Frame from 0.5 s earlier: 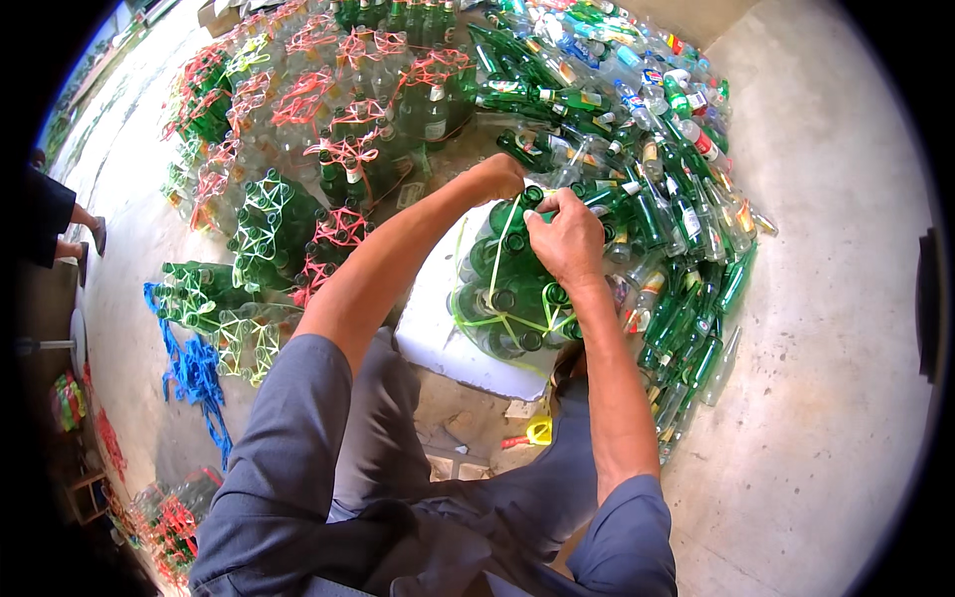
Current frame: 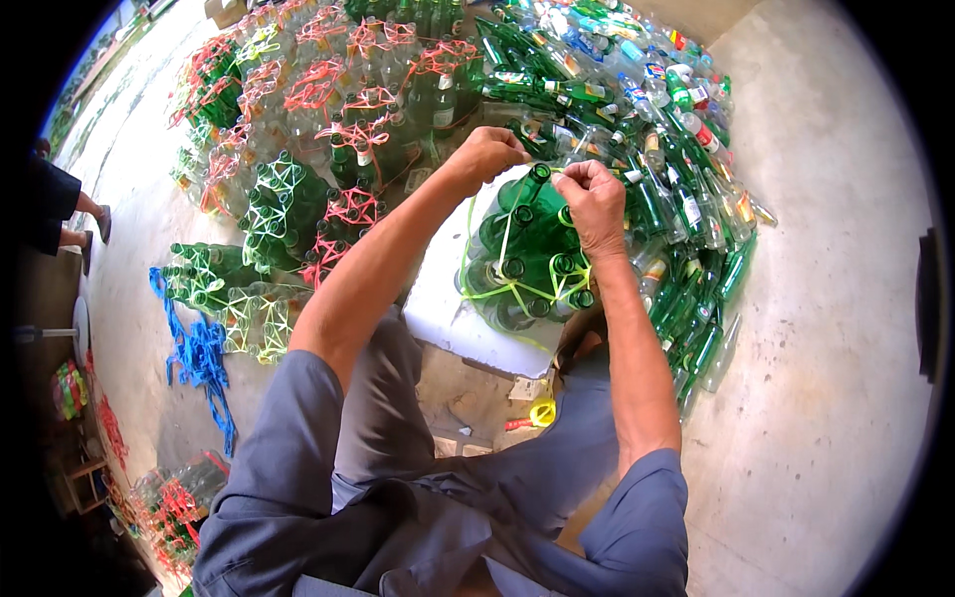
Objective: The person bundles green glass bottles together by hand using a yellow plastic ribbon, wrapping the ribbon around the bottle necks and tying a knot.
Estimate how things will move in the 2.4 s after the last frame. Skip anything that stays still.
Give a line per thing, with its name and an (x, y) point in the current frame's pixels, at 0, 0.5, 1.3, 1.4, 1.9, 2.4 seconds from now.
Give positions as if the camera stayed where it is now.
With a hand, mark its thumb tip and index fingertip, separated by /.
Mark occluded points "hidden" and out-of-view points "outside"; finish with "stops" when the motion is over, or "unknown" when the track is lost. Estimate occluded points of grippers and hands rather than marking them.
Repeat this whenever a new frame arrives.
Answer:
yellow plastic ribbon: (537, 182) (558, 179) (561, 185) (562, 184) (564, 189) (559, 192)
right hand: (558, 174)/(564, 176) (585, 204)/(591, 189) (573, 222)/(593, 218) (571, 223)/(590, 220) (556, 226)/(567, 224) (537, 253)/(550, 247)

